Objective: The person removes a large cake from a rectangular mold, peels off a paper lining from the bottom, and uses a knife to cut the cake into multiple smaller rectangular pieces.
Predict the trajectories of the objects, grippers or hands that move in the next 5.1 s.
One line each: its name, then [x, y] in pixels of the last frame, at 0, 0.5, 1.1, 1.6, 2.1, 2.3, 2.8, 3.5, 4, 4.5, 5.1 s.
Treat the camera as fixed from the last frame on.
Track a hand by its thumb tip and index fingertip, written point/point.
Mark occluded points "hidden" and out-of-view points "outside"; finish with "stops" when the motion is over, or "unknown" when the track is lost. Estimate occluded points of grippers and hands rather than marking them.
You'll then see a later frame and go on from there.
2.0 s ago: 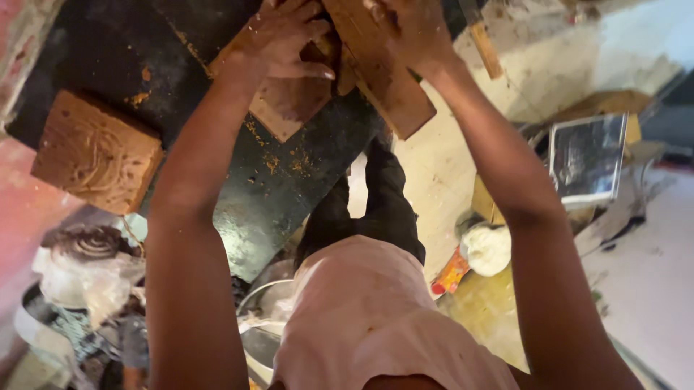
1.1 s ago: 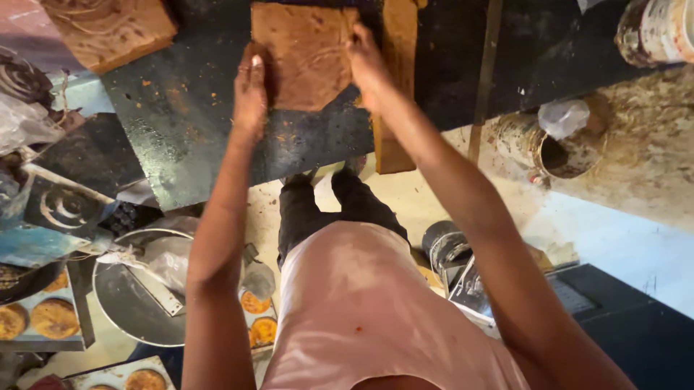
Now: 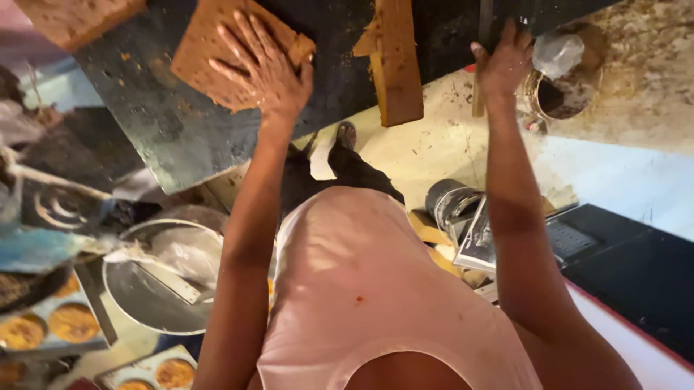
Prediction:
brown cake slab being trimmed round: [241, 52] [239, 57] [255, 39] [259, 26] [259, 24] [257, 30] [225, 28] [244, 36] [232, 30] [251, 17] [258, 19]
long knife with wooden handle: [484, 38] [493, 57] [332, 76] [322, 66] [320, 55] [323, 74] [338, 22] [331, 30] [338, 30] [345, 30] [357, 57]
left hand: [308, 63]/[252, 19] [294, 53]/[252, 21] [317, 53]/[281, 9] [312, 56]/[292, 2] [311, 51]/[295, 2] [311, 50]/[294, 1] [240, 14]/outside outside [200, 75]/[194, 69] [273, 47]/[237, 8] [295, 22]/outside
right hand: [476, 42]/[504, 20] [479, 91]/[478, 77] [344, 143]/[347, 98] [331, 141]/[333, 93] [332, 132]/[332, 81] [334, 134]/[332, 86] [333, 81]/[347, 32] [221, 88]/[290, 53] [282, 3]/outside [353, 84]/[367, 42] [352, 108]/[362, 72]

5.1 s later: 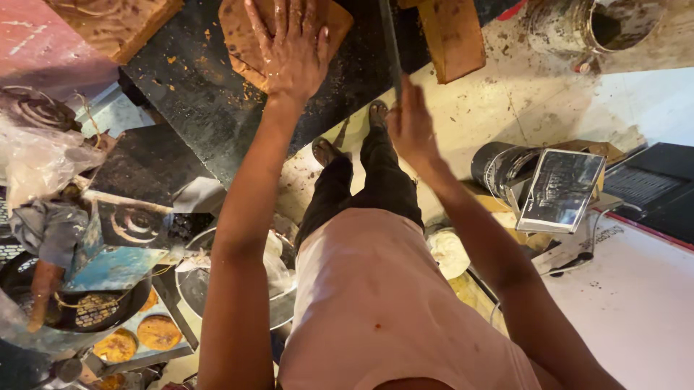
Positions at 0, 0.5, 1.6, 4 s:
brown cake slab being trimmed round: [284, 32] [281, 33] [280, 27] [263, 47]
long knife with wooden handle: [393, 54] [340, 68] [352, 68] [339, 57]
left hand: [322, 28]/outside [325, 22]/outside [317, 13]/outside [292, 10]/outside
right hand: [391, 107]/[399, 67] [346, 137]/[352, 91] [371, 121]/[368, 83] [362, 95]/[351, 65]

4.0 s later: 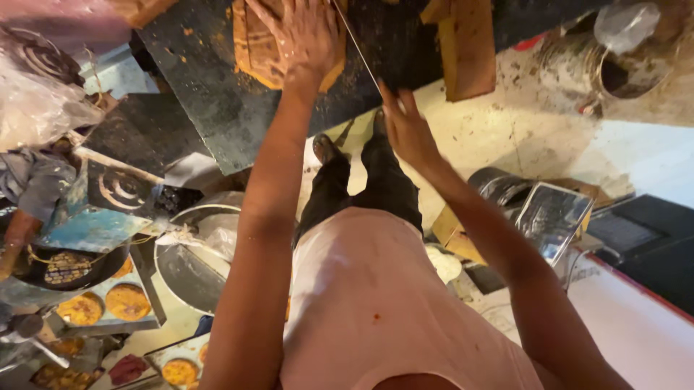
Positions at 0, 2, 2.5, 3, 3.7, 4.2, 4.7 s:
brown cake slab being trimmed round: [288, 38] [234, 49] [234, 49] [234, 49] [257, 66] [302, 49] hidden
long knife with wooden handle: [364, 60] [329, 17] [329, 17] [329, 17] [325, 46] [347, 55] [350, 51]
small cake corner offcut: hidden [417, 11] outside hidden hidden hidden hidden
right hand: [381, 99]/[377, 68] [467, 5]/outside outside [381, 62]/[401, 18] [335, 97]/[336, 87] [330, 99]/[332, 93] [357, 115]/[357, 74]

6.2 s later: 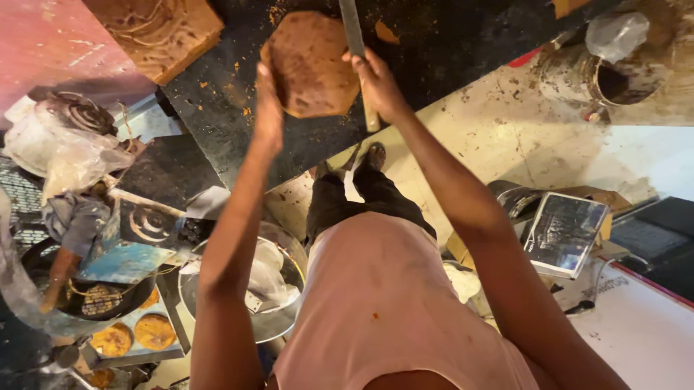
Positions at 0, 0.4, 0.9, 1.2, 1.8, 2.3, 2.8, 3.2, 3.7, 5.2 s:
brown cake slab being trimmed round: [311, 65] [323, 69] [318, 73] [319, 71] [307, 71] [313, 59] [302, 52] [293, 52] [293, 54] [282, 70]
long knife with wooden handle: [355, 41] [383, 73] [373, 70] [388, 88] [405, 34] [422, 37] [409, 32] [350, 26] [352, 26] [341, 43]
left hand: [262, 67]/[262, 63] [350, 58]/[320, 25] [356, 48]/[333, 23] [356, 43]/[331, 20] [283, 106]/[251, 93] [263, 31]/[273, 26] [305, 21]/[269, 3] [303, 9]/[287, 5] [303, 14]/[281, 4] [222, 29]/[224, 17]
right hand: [354, 62]/[344, 62] [399, 114]/[402, 80] [405, 116]/[395, 79] [413, 133]/[407, 101] [405, 91]/[407, 50] [338, 98]/[360, 69] [432, 90]/[433, 51] [402, 74]/[378, 43] [419, 84]/[390, 54] [388, 75]/[384, 44]

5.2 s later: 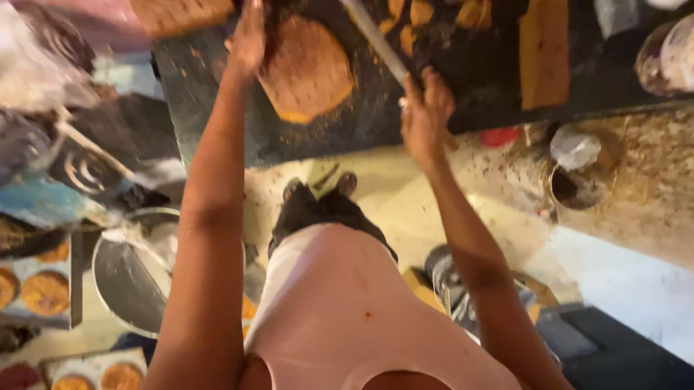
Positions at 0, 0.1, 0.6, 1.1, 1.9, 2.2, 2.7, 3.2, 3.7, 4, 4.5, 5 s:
brown cake slab being trimmed round: [305, 69] [304, 73] [298, 70] [300, 70] [316, 60] [316, 61] [288, 62] [291, 72] [294, 68] [282, 73] [289, 83] [284, 86]
long knife with wooden handle: [390, 60] [351, 60] [351, 60] [351, 60] [351, 60] [351, 60] [351, 60] [351, 60] [351, 60] [351, 73] [365, 85] [364, 83]
left hand: [264, 9]/[268, 1] [253, 8]/[264, 12] [232, 94]/[264, 77] [263, 92]/[261, 75] [269, 32]/[263, 4] outside [242, 58]/[239, 46] [274, 90]/[254, 55] [318, 104]/[302, 55] [329, 104]/[306, 56] [340, 78]/[298, 45] [322, 128]/[315, 81]
right hand: [401, 111]/[408, 82] [368, 103]/[386, 77] [360, 28]/[339, 17] [358, 75]/[361, 49] [375, 78]/[394, 59] [282, 102]/[345, 71] [328, 93]/[353, 54] [328, 97]/[349, 83] [328, 96]/[353, 81] [369, 108]/[394, 85] [386, 122]/[389, 104] [389, 160]/[387, 132]

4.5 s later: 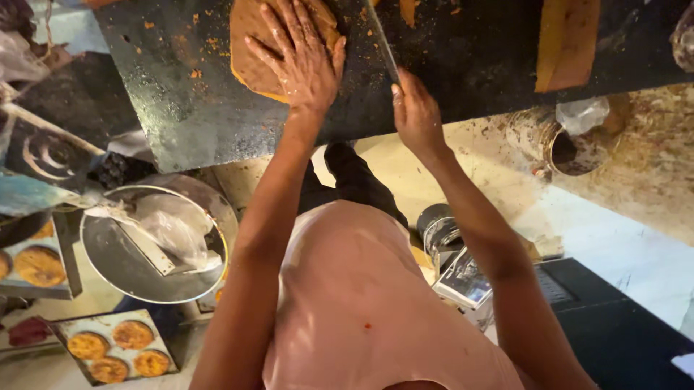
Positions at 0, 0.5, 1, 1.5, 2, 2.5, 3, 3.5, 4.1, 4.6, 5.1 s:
brown cake slab being trimmed round: [285, 46] [279, 49] [276, 39] [277, 36] [278, 37] [278, 34] [264, 40] [264, 39] [265, 56] [271, 31] [249, 39]
long knife with wooden handle: [386, 52] [387, 46] [374, 32] [359, 1] outside [354, 39] [341, 41] [341, 41] [341, 41] [341, 41] [352, 31]
left hand: [343, 38]/outside [324, 98]/[315, 43] [328, 88]/[309, 24] [329, 24]/outside [330, 22]/outside [327, 21]/outside outside [214, 25]/outside [254, 78]/[220, 37] [280, 3]/outside [266, 4]/outside
right hand: [396, 89]/[399, 69] [399, 132]/[397, 101] [392, 124]/[388, 89] [393, 105]/[375, 67] [391, 105]/[369, 63] [390, 119]/[375, 82] [303, 110]/[328, 77] [304, 41]/[331, 14] [318, 17]/outside [307, 59]/[327, 37] [385, 86]/[396, 57]

